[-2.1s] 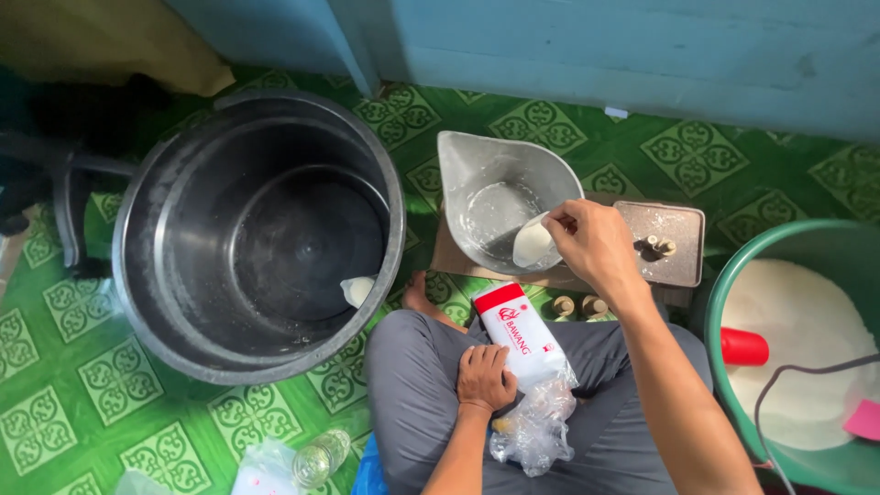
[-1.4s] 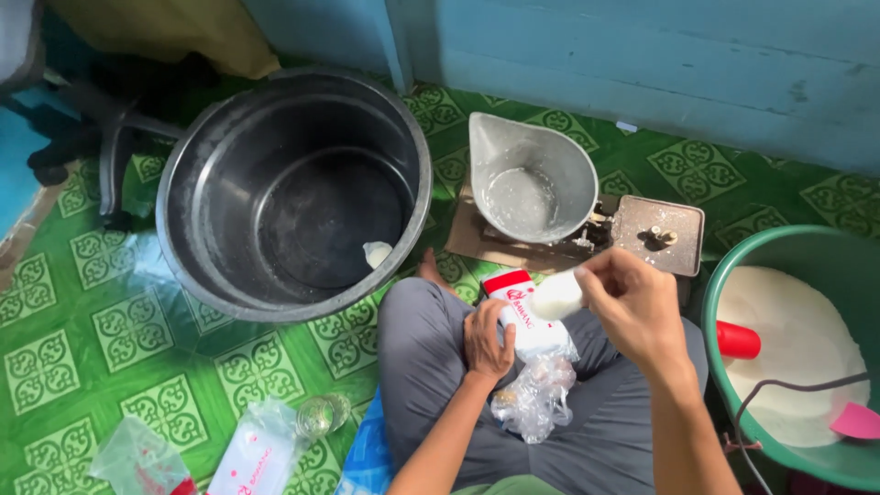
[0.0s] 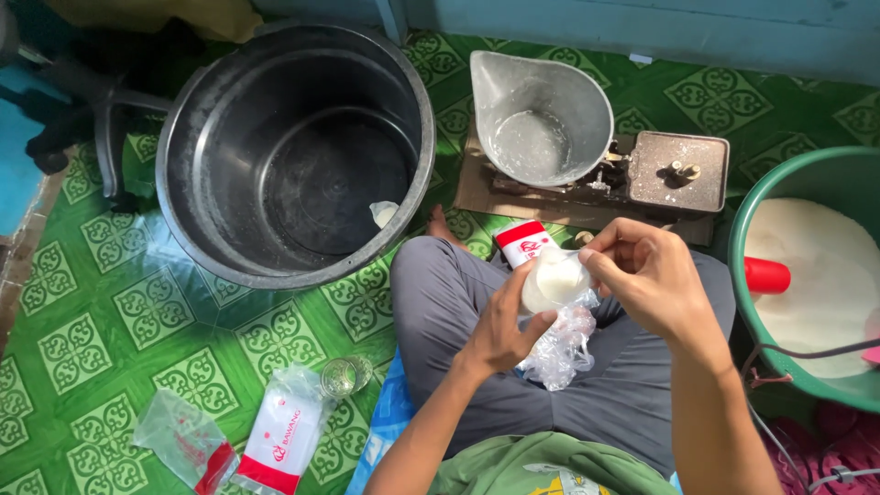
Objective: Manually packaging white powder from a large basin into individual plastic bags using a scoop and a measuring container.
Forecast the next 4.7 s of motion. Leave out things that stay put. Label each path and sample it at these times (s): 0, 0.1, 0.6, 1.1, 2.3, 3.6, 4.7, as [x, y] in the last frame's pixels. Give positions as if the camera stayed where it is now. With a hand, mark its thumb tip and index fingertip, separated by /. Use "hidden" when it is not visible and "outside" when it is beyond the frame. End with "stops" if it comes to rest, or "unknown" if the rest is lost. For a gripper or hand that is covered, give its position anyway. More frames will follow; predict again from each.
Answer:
small clear plastic bag of white powder: [555, 282] [555, 282] [552, 284] [549, 284] [580, 147] stops
left hand: [558, 313]/[547, 263] [547, 312]/[549, 268] [536, 297]/[550, 271] [531, 289]/[547, 269] [553, 118]/[566, 96] [577, 143]/[585, 125] [600, 148]/[600, 119]
right hand: [585, 258]/[582, 260] [587, 255]/[584, 259] [581, 258]/[578, 259] [575, 257]/[572, 260] [612, 101]/[607, 106] [610, 128]/[611, 120] [612, 115]/[617, 109]

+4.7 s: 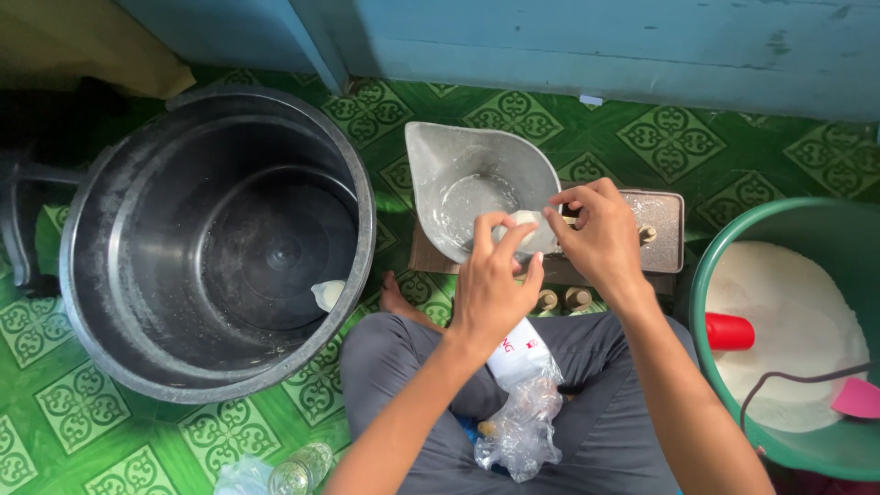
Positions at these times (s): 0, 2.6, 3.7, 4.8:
red plastic cup: [729, 333] [825, 321] [572, 199] [558, 199]
right hand: [550, 213]/[555, 205] [862, 334]/outside [556, 239]/[580, 179] [540, 236]/[567, 179]

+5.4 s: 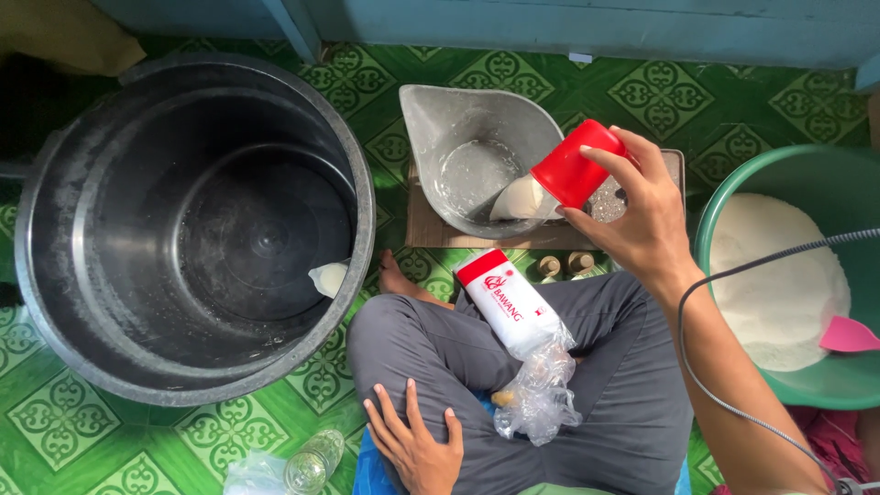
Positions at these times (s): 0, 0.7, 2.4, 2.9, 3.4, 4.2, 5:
red plastic cup: [577, 164] [578, 163] [809, 294] [776, 294] [762, 294] [744, 303] [744, 303]
left hand: [444, 408]/[410, 384] [445, 409]/[410, 384] [476, 406]/[432, 383] unknown
right hand: [567, 213]/[586, 149] [567, 214]/[587, 150] [786, 313]/[832, 290] [754, 295]/[780, 281] [779, 292]/[787, 293] [779, 299]/[793, 287] [574, 199]/[584, 169]

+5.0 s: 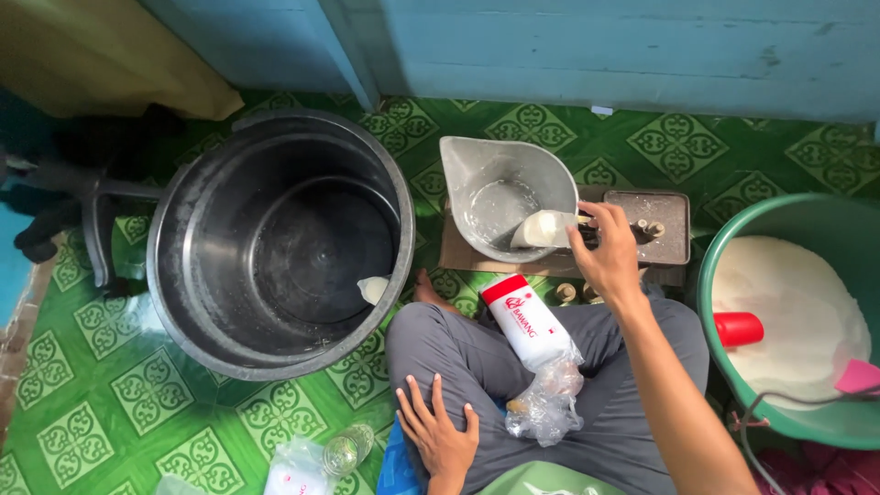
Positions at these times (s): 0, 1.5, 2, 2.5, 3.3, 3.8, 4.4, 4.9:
small clear plastic bag of white powder: [545, 230] [570, 326] [562, 344] [567, 317] [547, 228] stops
left hand: [464, 407]/[436, 378] [595, 369]/[561, 328] [580, 388]/[548, 355] [580, 372]/[542, 297] [527, 224]/[528, 225] [530, 229]/[531, 230] [540, 235]/[536, 233] [537, 240]/[533, 235]
right hand: [571, 229]/[580, 206] [593, 300]/[590, 295] [587, 316]/[585, 320] [587, 302]/[579, 300] [565, 209]/[565, 204] [562, 216]/[563, 212] [564, 217]/[564, 206] [584, 206]/[583, 200]

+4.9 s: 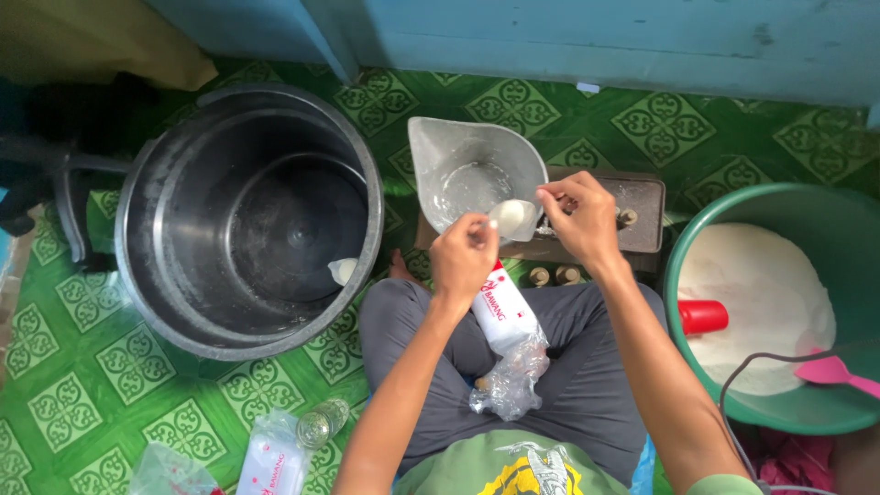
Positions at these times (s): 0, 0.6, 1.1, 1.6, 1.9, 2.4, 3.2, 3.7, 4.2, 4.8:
red plastic cup: [703, 316] [703, 316] [710, 314] [788, 314] [788, 322] [804, 314] [645, 197] [542, 192] [527, 194] [524, 192]
left hand: [493, 229]/[489, 223] [399, 325]/[397, 325] [401, 324]/[399, 327] [401, 324]/[400, 326] [402, 324]/[399, 326] [402, 322]/[401, 326] [394, 327]/[395, 331] [387, 326]/[388, 332] stops
right hand: [542, 195]/[542, 188] [728, 284]/[726, 284] [694, 324]/[726, 304] [766, 325]/[811, 306] [788, 329]/[823, 316] [815, 324]/[837, 307] [645, 217]/[679, 166] [532, 226]/[561, 166] [518, 230]/[537, 176] [511, 228]/[539, 174]

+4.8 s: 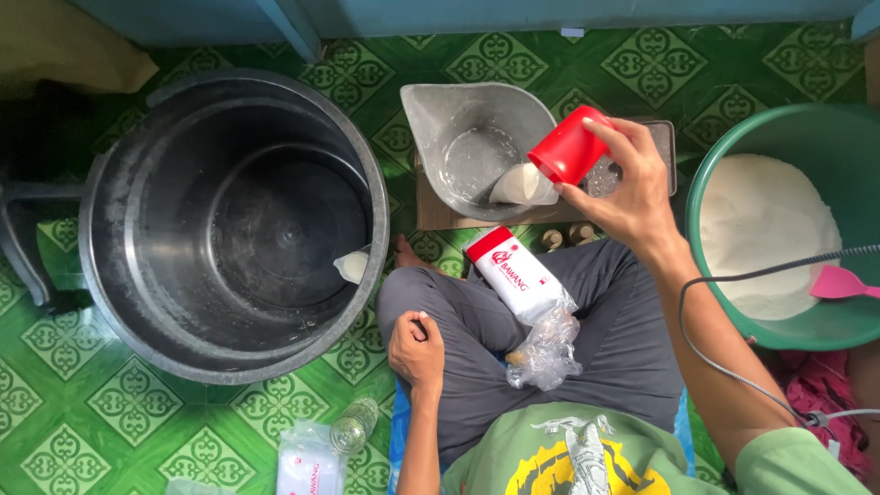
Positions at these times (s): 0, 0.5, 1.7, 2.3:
red plastic cup: [571, 146] [569, 153] [567, 155] [594, 145]
right hand: [559, 187]/[588, 122] [559, 196]/[582, 132] [558, 197]/[575, 133] [578, 180]/[621, 112]

